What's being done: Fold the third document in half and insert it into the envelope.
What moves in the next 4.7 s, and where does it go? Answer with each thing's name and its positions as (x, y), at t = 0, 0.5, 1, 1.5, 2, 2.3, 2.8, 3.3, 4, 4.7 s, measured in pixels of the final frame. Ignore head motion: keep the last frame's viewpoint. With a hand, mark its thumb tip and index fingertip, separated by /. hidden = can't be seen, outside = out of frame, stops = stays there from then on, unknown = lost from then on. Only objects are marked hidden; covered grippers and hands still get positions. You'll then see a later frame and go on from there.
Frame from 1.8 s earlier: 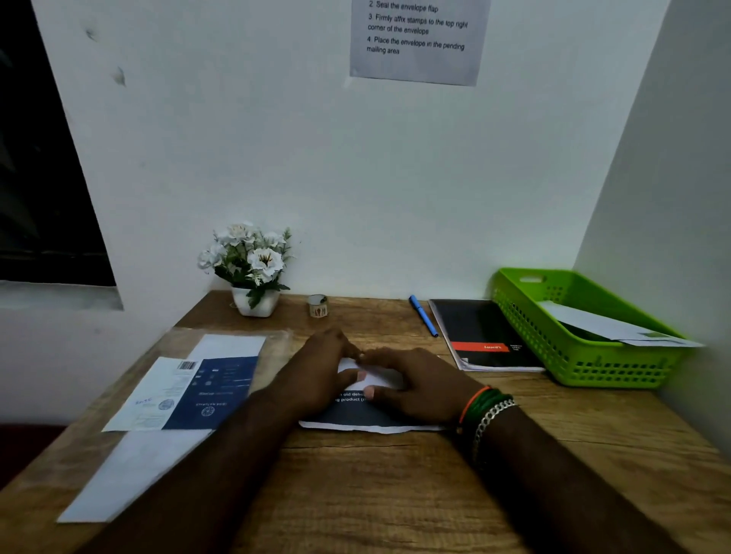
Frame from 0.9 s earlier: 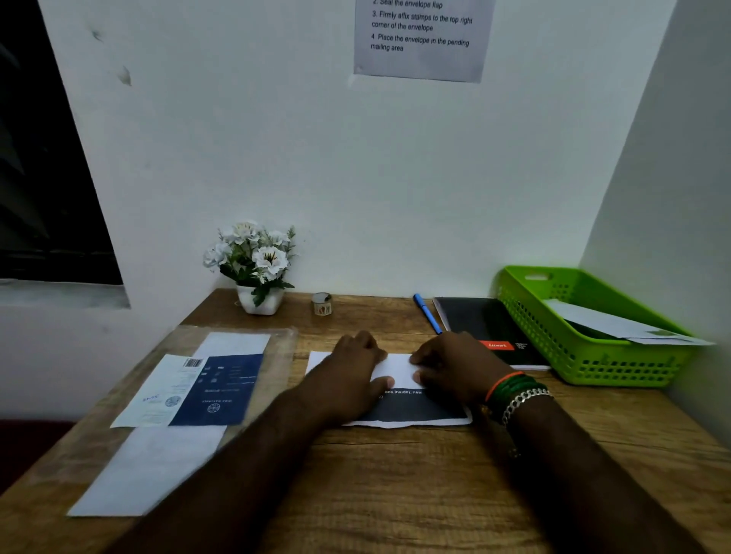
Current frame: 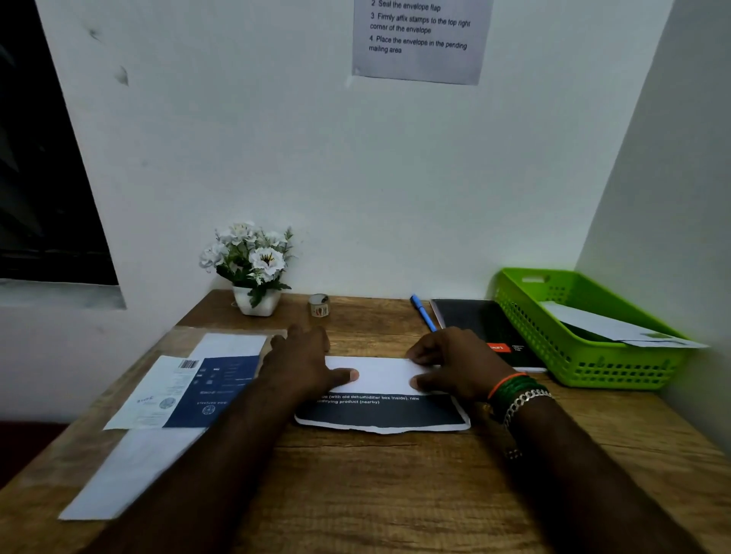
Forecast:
white paper document with dark printed band: (383, 392) (380, 389) (377, 381) (382, 369) (381, 369) (385, 369) (373, 367) (391, 366) (380, 370) (370, 379)
left hand: (359, 374)/(329, 351) (345, 350)/(342, 343) (364, 325)/(360, 334) (328, 320)/(327, 316) (363, 341)/(346, 348) (370, 377)/(364, 354) (369, 376)/(360, 350) (390, 376)/(391, 350) (363, 375)/(344, 341) (384, 339)/(377, 342)
right hand: (414, 385)/(409, 358) (400, 357)/(398, 351) (398, 339)/(402, 341) (430, 336)/(434, 332) (429, 358)/(433, 355) (418, 388)/(422, 375) (373, 382)/(384, 354) (397, 378)/(411, 369) (398, 385)/(408, 353) (387, 346)/(389, 350)

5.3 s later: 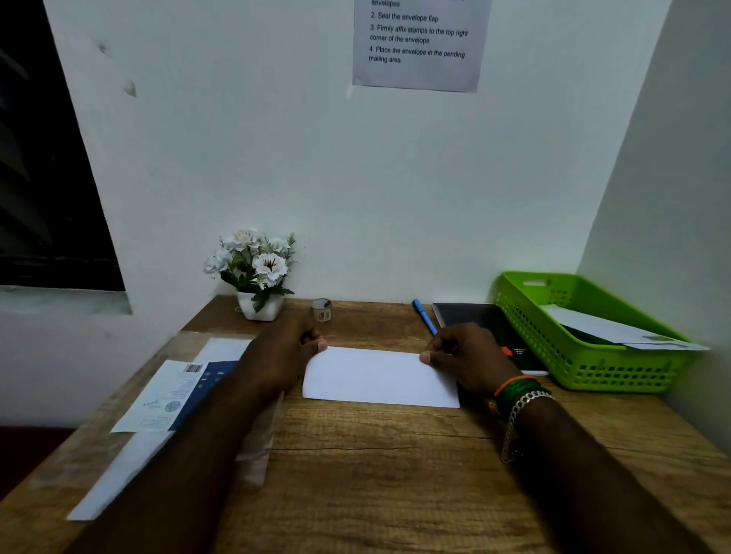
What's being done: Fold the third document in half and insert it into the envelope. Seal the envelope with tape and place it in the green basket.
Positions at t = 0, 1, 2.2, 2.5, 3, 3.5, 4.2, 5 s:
white paper document with dark printed band: (380, 376) (405, 384) stops
small roll of clear tape: (321, 310) (327, 314) (371, 341) (374, 343) (330, 308) (322, 314) stops
postage stamp: (323, 314) hidden (386, 340) (389, 343) (420, 326) (425, 323) (426, 336) (447, 359)
left hand: (327, 340)/(321, 341) (328, 322)/(339, 320) (380, 355)/(384, 330) (385, 356)/(390, 334) (336, 323)/(331, 302) (397, 316)/(386, 315) (414, 345)/(406, 325) (431, 405)/(418, 368)
right hand: (422, 358)/(429, 360) (414, 343)/(416, 344) (398, 333)/(401, 338) (391, 340)/(392, 336) (422, 328)/(425, 312) (424, 324)/(428, 325) (427, 334)/(432, 336) (448, 359)/(456, 367)

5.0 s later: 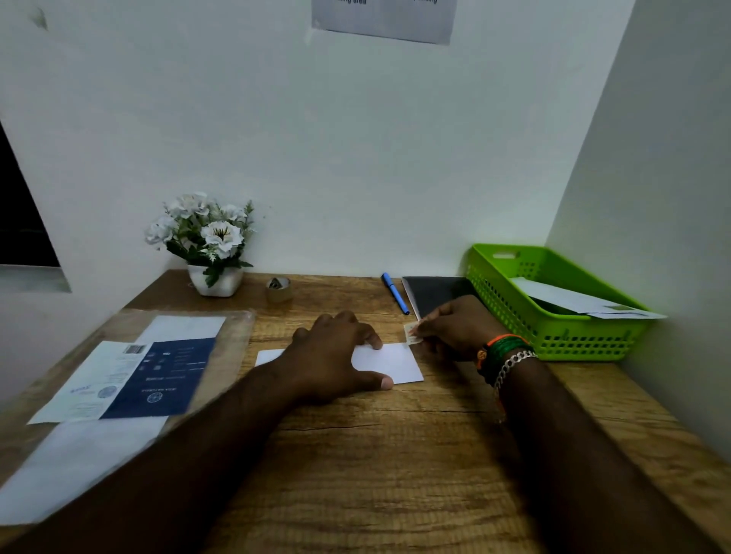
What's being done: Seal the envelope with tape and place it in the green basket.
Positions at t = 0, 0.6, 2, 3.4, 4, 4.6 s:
small roll of clear tape: (279, 289) (279, 289) (351, 301) (363, 305) (364, 312) (318, 279)
postage stamp: (412, 332) (405, 326) (383, 300) (378, 300) (370, 298) (341, 301)
left hand: (394, 380)/(383, 342) (398, 378)/(384, 345) (363, 316)/(357, 291) (379, 314)/(370, 294) (372, 297)/(365, 291) (340, 282)/(331, 275)
right hand: (414, 332)/(422, 340) (407, 325)/(413, 333) (388, 297)/(390, 302) (382, 301)/(385, 300) (373, 297)/(381, 323) (369, 320)/(372, 314)

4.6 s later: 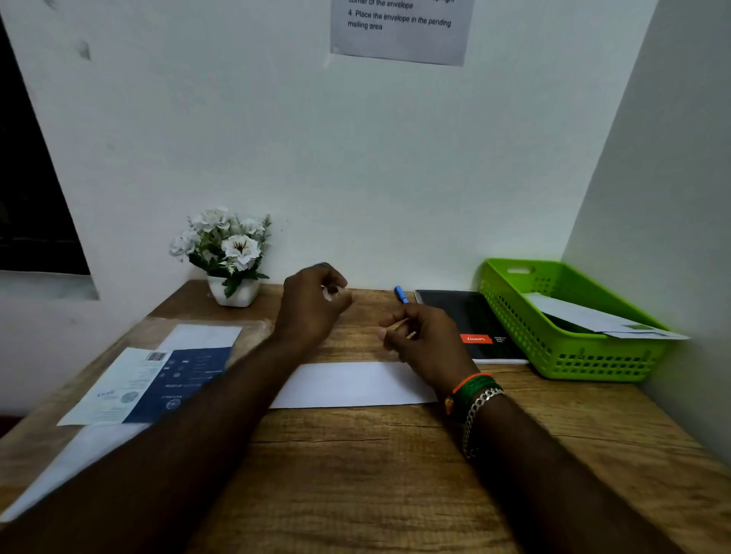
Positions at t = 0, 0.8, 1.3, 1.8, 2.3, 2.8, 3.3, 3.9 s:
white envelope: (105, 435) (105, 435) (81, 464) (97, 483) (128, 330) (263, 306) (270, 336) (280, 342)
small roll of clear tape: (331, 292) (319, 312) (319, 312) (319, 312) hidden hidden hidden hidden
postage stamp: (354, 314) (317, 318) (317, 318) (317, 318) hidden hidden hidden hidden
left hand: (353, 295)/(344, 289) (111, 408)/(103, 383) (14, 469)/(72, 443) outside/(56, 436) (161, 423)/outside (309, 348)/(331, 249) (305, 373)/(321, 281) (344, 392)/(335, 287)
right hand: (380, 333)/(384, 328) (373, 344)/(370, 342) outside/(103, 510) outside (199, 302)/(242, 244) (359, 299)/(363, 289) (380, 321)/(356, 316) (368, 330)/(362, 312)

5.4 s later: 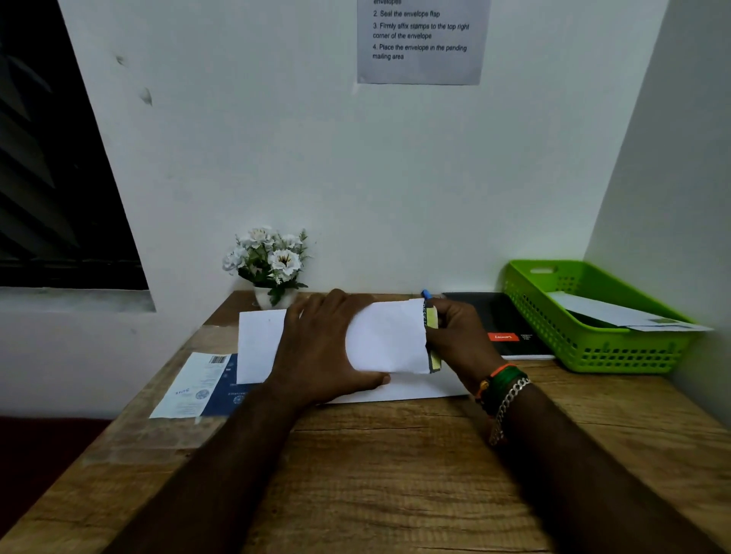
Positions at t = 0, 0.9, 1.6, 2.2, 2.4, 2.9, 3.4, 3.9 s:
white paper document with dark printed band: (405, 386) (413, 374) (435, 313) (444, 334) (455, 336) (460, 339) (433, 332) (433, 328)
white envelope: (339, 340) (303, 329) (282, 323) (294, 328) (300, 331) (304, 331) (322, 342) (327, 340)
left hand: (391, 379)/(374, 302) (352, 357)/(332, 287) (338, 346)/(313, 281) (347, 351)/(326, 284) (354, 356)/(335, 288) (356, 359)/(339, 289) (385, 375)/(367, 299) (382, 371)/(365, 294)
right hand: (405, 328)/(400, 315) (445, 362)/(448, 357) (475, 311)/(479, 310) (475, 326)/(475, 321) (486, 326)/(484, 322) (486, 328)/(485, 324) (432, 308)/(436, 299) (443, 312)/(442, 299)

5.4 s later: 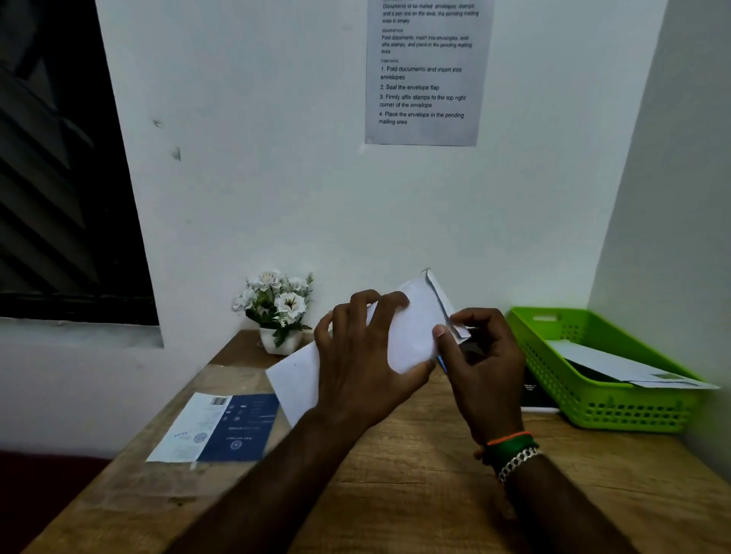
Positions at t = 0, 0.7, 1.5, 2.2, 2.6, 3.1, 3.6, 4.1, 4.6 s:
white envelope: (371, 348) (403, 315) (357, 389) (355, 418) stops
small roll of clear tape: hidden hidden (359, 357) (359, 357) (363, 356) (379, 364) (388, 370) (342, 349) (337, 348)
postage stamp: hidden hidden hidden (362, 364) (374, 354) (393, 356) (406, 365) (418, 365) (396, 363)
left hand: (436, 359)/(406, 299) (405, 287)/(402, 303) (277, 368)/(273, 369) (340, 365)/(379, 339) (367, 373)/(372, 348) (398, 373)/(396, 356) (402, 382)/(398, 363) (348, 354)/(343, 344) (397, 346)/(395, 355)
right hand: (442, 326)/(455, 322) (417, 345)/(398, 351) (433, 398)/(442, 398) (417, 386)/(420, 386) (408, 380)/(406, 372) (400, 373)/(400, 357) (408, 362)/(409, 365) (426, 361)/(426, 363) (404, 364)/(403, 363)

